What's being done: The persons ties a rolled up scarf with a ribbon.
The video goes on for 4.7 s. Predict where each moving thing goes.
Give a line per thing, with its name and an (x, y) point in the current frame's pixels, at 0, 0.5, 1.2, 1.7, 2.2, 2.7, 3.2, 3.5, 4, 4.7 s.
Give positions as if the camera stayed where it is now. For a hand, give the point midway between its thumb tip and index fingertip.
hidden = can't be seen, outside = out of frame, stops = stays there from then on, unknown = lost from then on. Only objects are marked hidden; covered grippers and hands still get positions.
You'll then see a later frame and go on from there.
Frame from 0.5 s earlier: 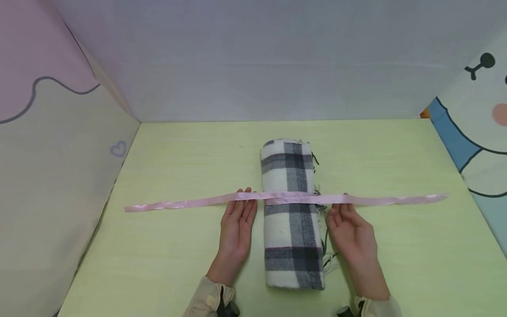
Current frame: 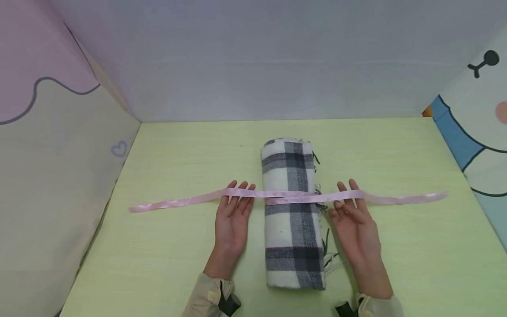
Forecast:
left hand: (235, 188) (235, 191) (225, 189) (219, 190) (217, 189) (218, 188) (242, 185) (254, 184) (275, 183) (294, 186)
right hand: (347, 191) (349, 192) (360, 196) (366, 194) (372, 192) (372, 191) (361, 183) (351, 182) (334, 180) (307, 191)

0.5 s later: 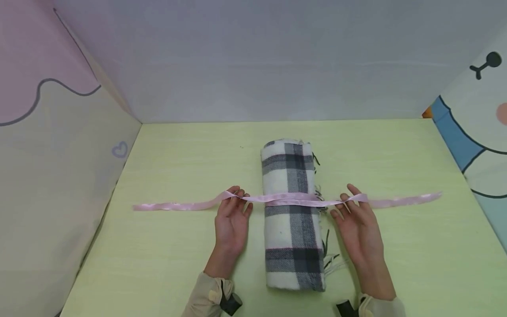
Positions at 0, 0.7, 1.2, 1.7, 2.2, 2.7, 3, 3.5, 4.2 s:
left hand: (235, 192) (225, 190) (219, 191) (217, 190) (218, 189) (242, 186) (254, 185) (274, 184) (293, 187)
right hand: (349, 193) (360, 197) (366, 195) (371, 193) (372, 192) (361, 184) (351, 183) (333, 181) (307, 192)

